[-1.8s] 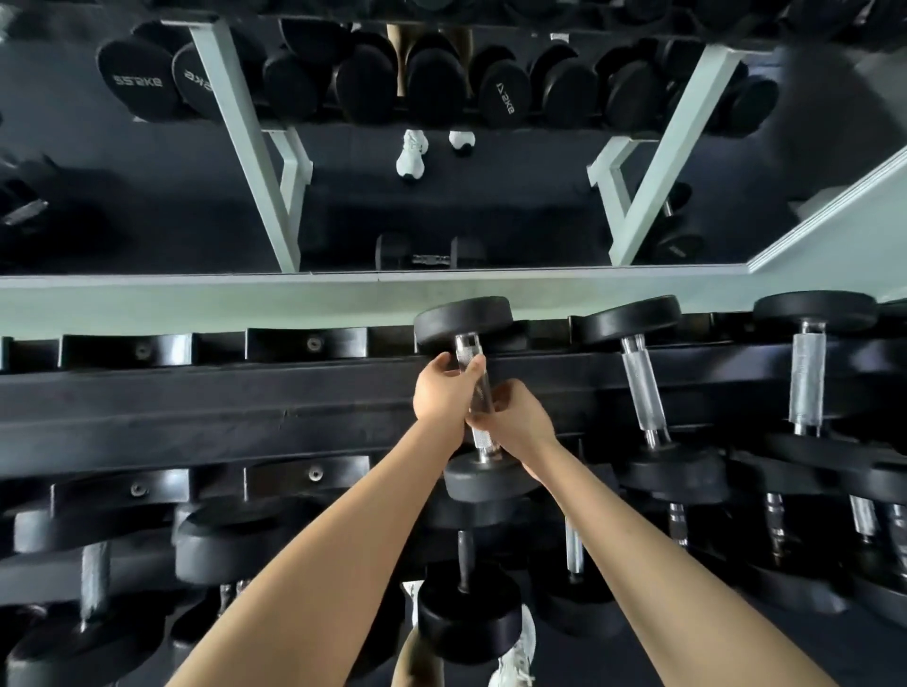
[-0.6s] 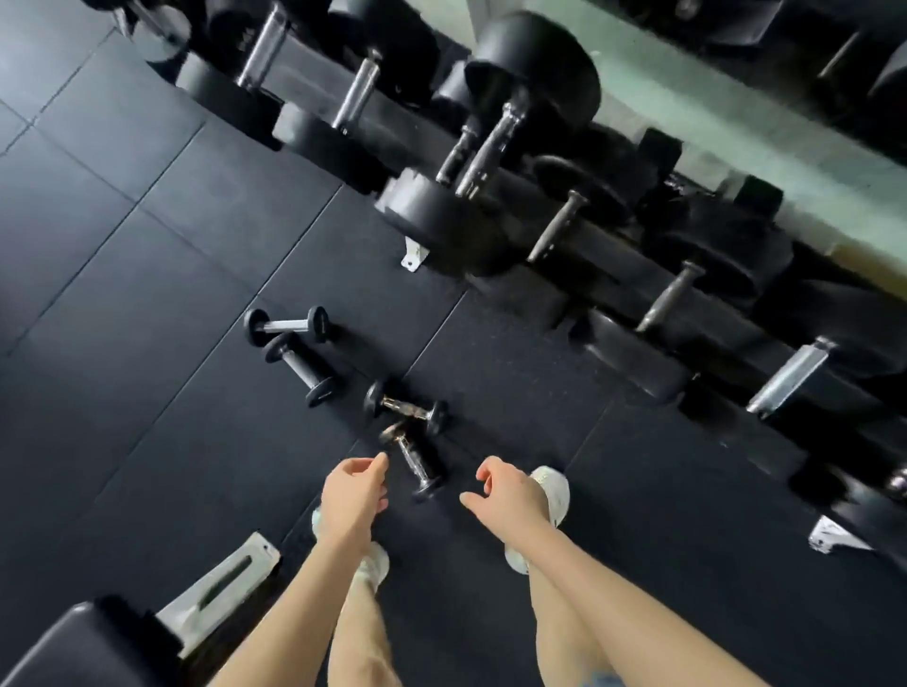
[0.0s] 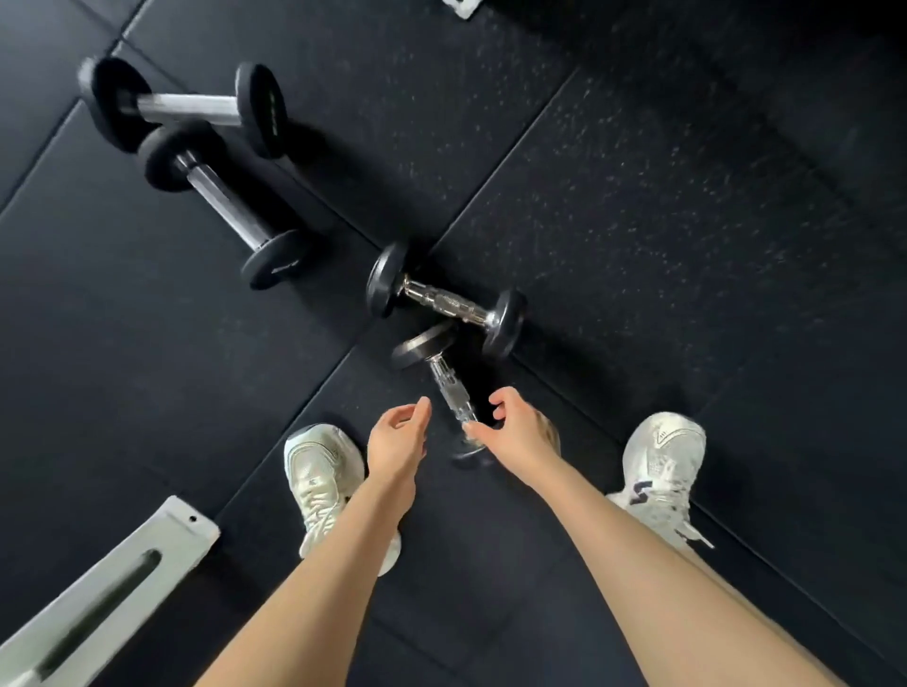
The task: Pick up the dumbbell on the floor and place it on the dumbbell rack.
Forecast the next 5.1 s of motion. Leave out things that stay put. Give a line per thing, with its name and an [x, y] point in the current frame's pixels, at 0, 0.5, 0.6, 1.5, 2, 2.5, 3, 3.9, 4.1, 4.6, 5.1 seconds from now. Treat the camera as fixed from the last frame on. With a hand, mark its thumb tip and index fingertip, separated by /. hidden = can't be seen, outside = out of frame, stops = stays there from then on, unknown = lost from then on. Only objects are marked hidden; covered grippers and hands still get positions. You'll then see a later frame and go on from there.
left hand: [428, 399]/[427, 414] [447, 368]/[449, 374] [453, 374]/[458, 379] unknown
right hand: [464, 420]/[490, 398] [452, 418]/[464, 414] [457, 428]/[467, 421] unknown

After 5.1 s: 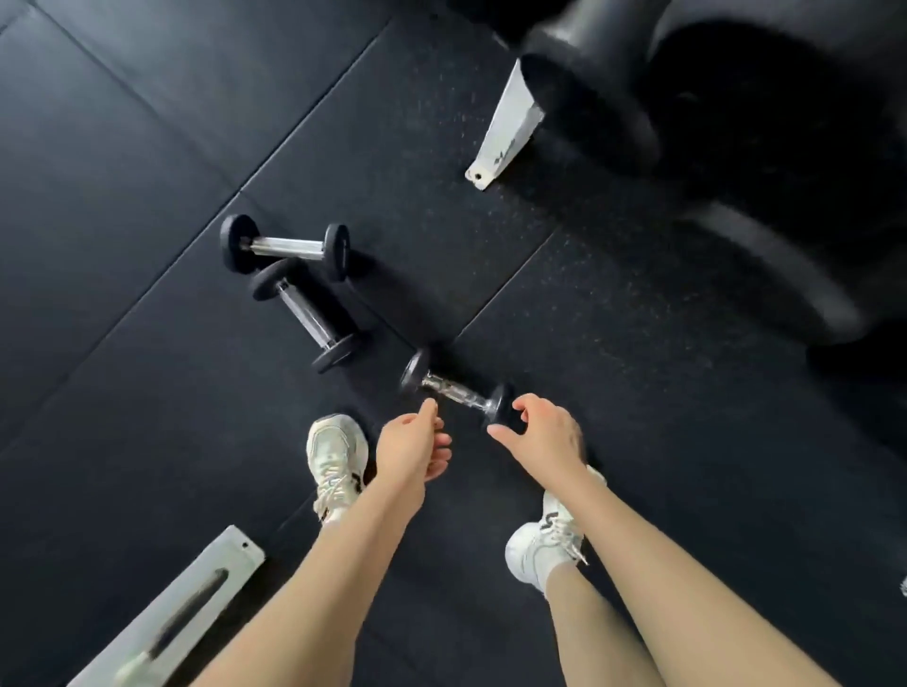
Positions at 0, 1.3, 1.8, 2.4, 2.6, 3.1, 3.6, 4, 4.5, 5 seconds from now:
small black dumbbell with contoured chrome handle: [456, 391] [457, 427] hidden hidden hidden hidden hidden hidden hidden hidden
left hand: [431, 402]/[441, 424] [452, 385]/[452, 387] unknown
right hand: [488, 420]/[511, 405] [474, 470]/[501, 478] unknown

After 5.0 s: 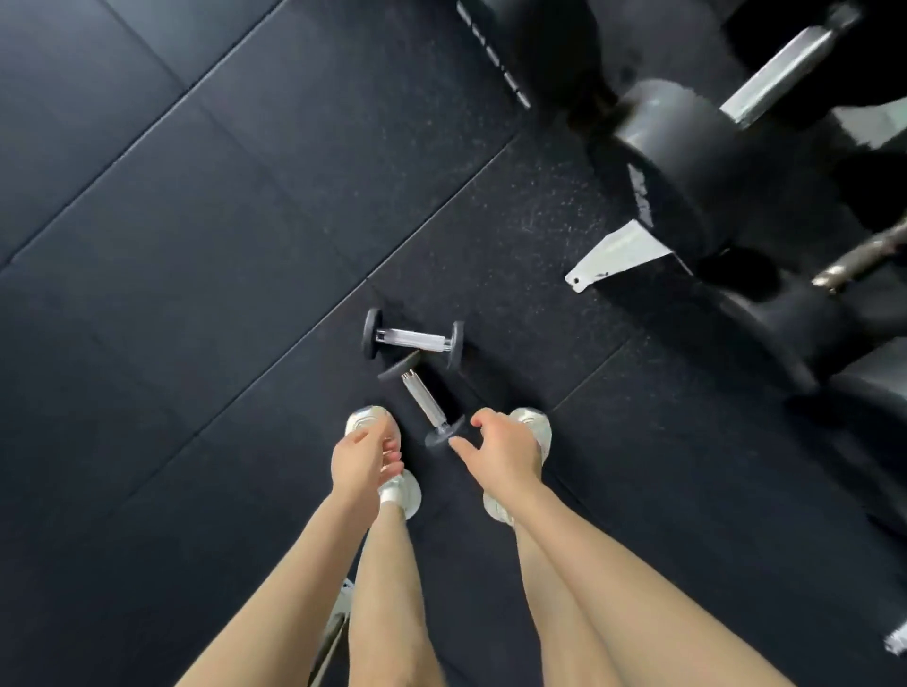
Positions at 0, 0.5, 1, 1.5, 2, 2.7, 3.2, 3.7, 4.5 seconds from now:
thin-plate black dumbbell with straight steel handle: [424, 399] [424, 399] [425, 402] [455, 412] hidden hidden hidden hidden hidden
left hand: [387, 424]/[393, 437] [414, 386]/[412, 393] [423, 386]/[424, 389] [455, 378]/[458, 393] unknown
right hand: [452, 432]/[473, 420] [423, 410]/[440, 394] [428, 417]/[433, 411] [471, 441]/[475, 442] unknown

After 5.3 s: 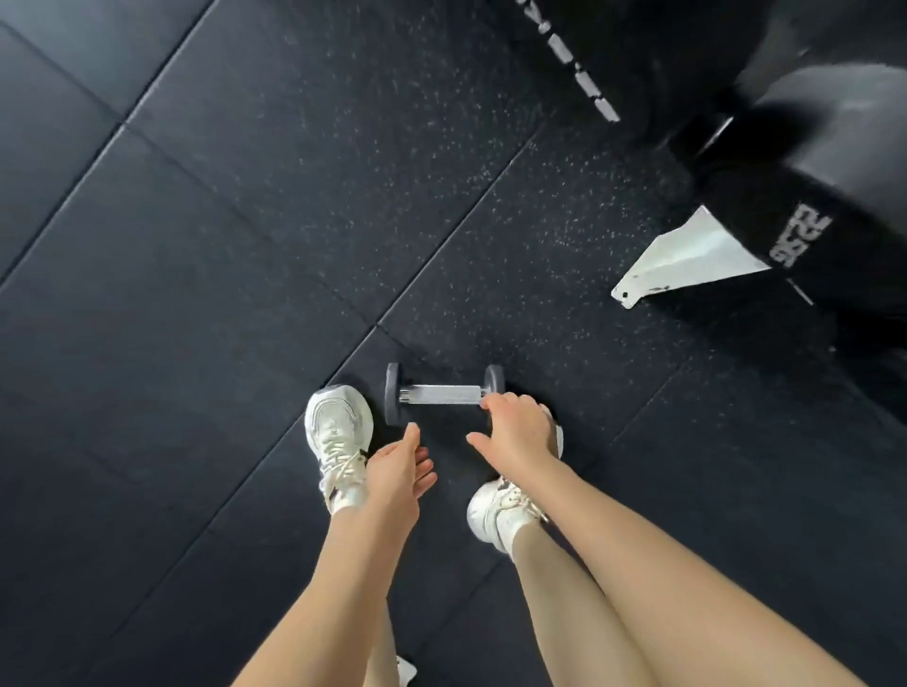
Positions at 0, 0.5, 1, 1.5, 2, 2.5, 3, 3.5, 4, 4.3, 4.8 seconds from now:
thin-plate black dumbbell with straight steel handle: [442, 394] [443, 396] [446, 401] outside hidden hidden hidden hidden hidden hidden hidden
left hand: [417, 424]/[422, 442] [425, 376]/[441, 390] [438, 377]/[444, 394] outside unknown
right hand: [468, 426]/[484, 400] [456, 402]/[459, 378] [467, 412]/[481, 412] outside unknown

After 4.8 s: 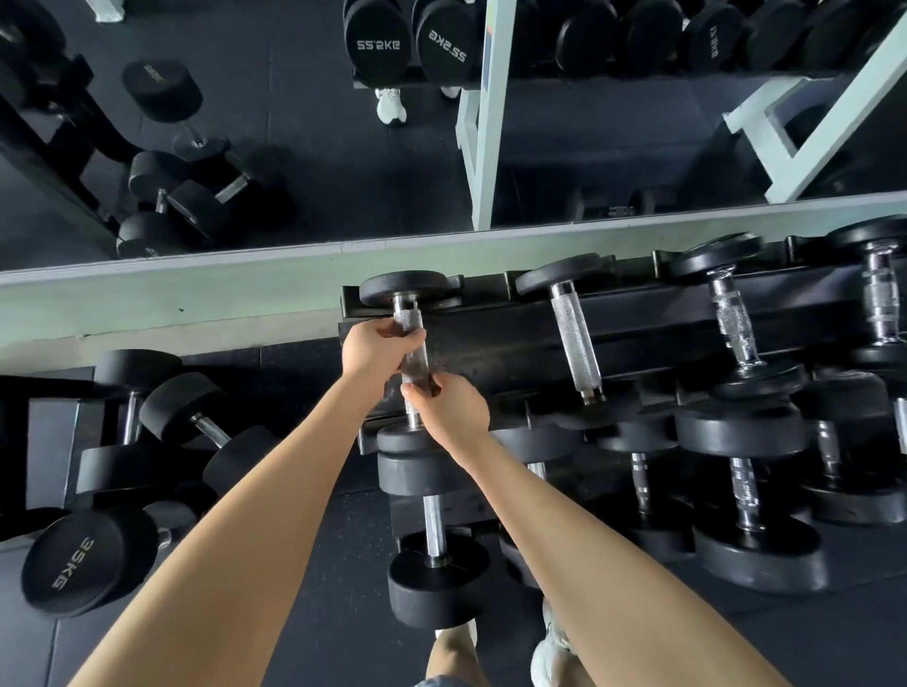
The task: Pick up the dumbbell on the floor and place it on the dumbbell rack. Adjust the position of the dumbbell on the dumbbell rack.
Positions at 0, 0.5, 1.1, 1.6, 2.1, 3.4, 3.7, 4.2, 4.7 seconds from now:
left hand: [426, 332]/[420, 332] [554, 327]/[537, 323] [582, 320]/[577, 336] [589, 318]/[586, 327] [687, 322]/[676, 324] [740, 293]/[722, 299] [765, 291]/[746, 296] [894, 299]/[860, 306] [886, 299]/[873, 313]
right hand: [405, 379]/[413, 394] [579, 369]/[590, 360] [576, 367]/[578, 378] [590, 361]/[589, 367] [782, 334]/[779, 331] [736, 335]/[727, 349] [877, 328]/[864, 327] outside/[884, 277] [864, 271]/[855, 277]

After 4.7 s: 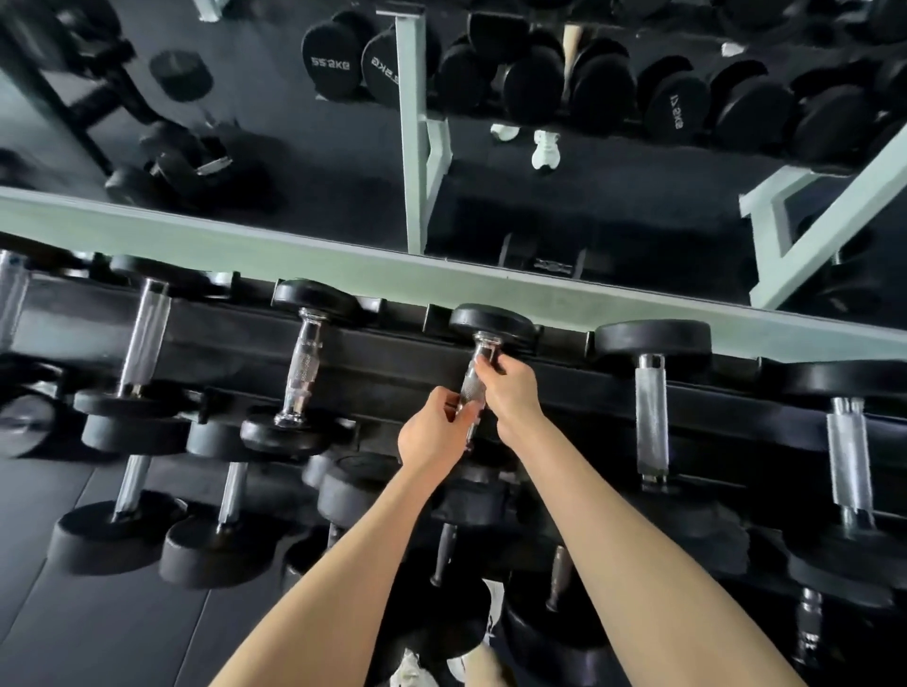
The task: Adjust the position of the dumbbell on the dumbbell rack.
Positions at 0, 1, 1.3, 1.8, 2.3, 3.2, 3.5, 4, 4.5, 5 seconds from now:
medium black dumbbell with straight steel handle: [849, 460] [849, 460] [849, 460] [849, 460] [849, 460] [849, 460] [847, 467] [849, 472] [858, 478] [862, 471]
left hand: [475, 396]/[460, 407] [471, 380]/[457, 382] [590, 402]/[587, 402] [659, 390]/[625, 364] [664, 399]/[630, 367] [731, 402]/[716, 405] [860, 435]/[813, 420] [861, 433]/[840, 428] [882, 436]/[835, 424] outside
right hand: [478, 360]/[469, 364] [639, 424]/[643, 421] [664, 436]/[672, 435] [653, 434]/[634, 442] [653, 438]/[634, 442] [905, 463]/[895, 459] [844, 479]/[838, 498] [841, 486]/[832, 512] [887, 496]/[864, 490] outside

